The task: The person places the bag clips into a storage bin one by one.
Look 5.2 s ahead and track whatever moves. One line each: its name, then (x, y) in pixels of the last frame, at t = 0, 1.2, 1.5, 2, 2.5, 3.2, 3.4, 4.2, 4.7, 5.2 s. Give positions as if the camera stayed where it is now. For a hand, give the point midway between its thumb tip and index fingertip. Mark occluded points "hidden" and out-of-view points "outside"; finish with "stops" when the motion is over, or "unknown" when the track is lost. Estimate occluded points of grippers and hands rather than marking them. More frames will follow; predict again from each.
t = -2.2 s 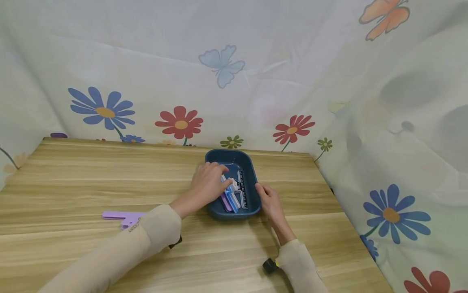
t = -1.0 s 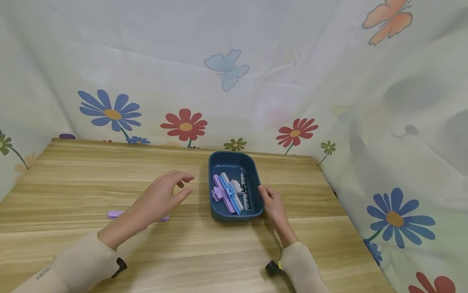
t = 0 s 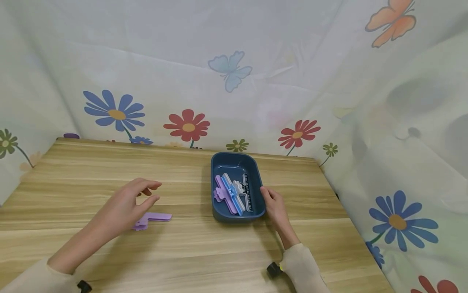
long purple bag clip: (143, 218) (143, 218) (143, 218) (145, 218) (146, 216) (146, 215) (143, 213) (129, 199) (121, 186) (114, 181)
left hand: (158, 190) (135, 208) (133, 216) (138, 222) (138, 225) (139, 222) (136, 220) (125, 195) (118, 184) (110, 179)

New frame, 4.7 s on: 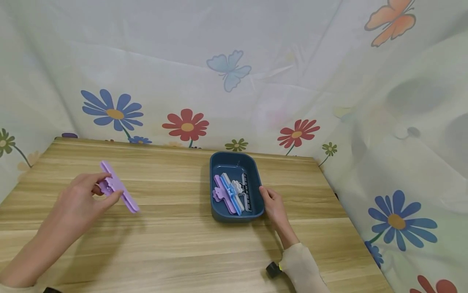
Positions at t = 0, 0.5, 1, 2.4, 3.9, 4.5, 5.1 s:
long purple bag clip: (118, 186) (111, 181) (111, 183) (149, 179) (180, 181) (194, 181) (214, 184)
left hand: (116, 184) (108, 179) (112, 176) (149, 174) (178, 176) (192, 176) (213, 178)

